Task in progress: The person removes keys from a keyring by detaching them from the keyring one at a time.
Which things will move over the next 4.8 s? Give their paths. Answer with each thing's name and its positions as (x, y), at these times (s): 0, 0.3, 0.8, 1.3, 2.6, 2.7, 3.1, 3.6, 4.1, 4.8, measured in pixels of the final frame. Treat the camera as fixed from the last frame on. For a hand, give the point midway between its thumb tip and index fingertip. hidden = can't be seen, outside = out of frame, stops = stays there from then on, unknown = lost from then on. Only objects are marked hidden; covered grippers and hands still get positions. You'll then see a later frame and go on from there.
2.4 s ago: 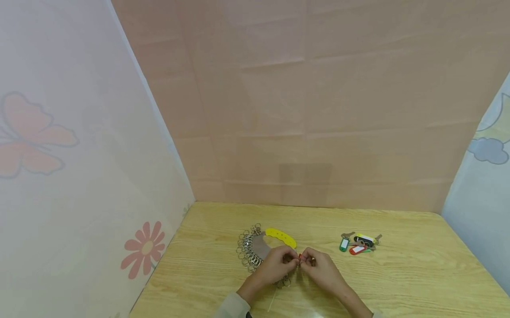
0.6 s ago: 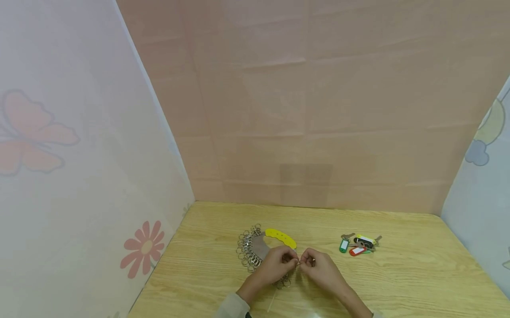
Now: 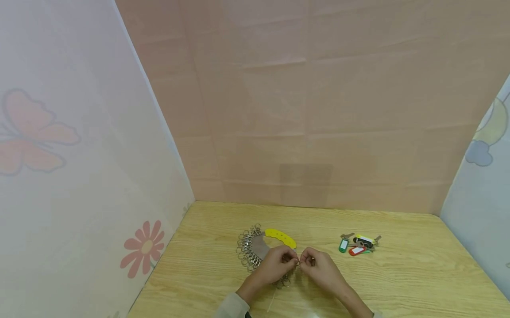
key with red tag: (300, 262) (300, 262) (300, 263) (300, 262) (306, 261) (307, 260) (312, 254) (319, 249) (325, 244) (337, 240)
right hand: (306, 268) (305, 269) (306, 270) (306, 267) (313, 258) (314, 257) (320, 251) (325, 246) (333, 240) (345, 235)

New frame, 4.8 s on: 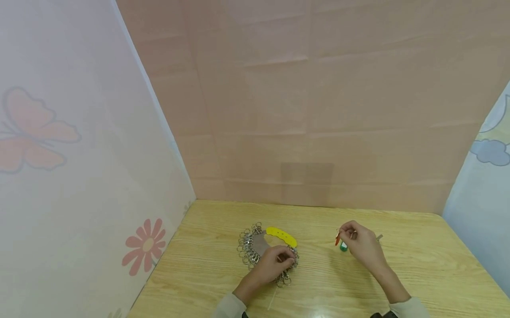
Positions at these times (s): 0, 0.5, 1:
key with red tag: (338, 238) (346, 234) (349, 234)
right hand: (346, 234) (355, 229) (358, 230)

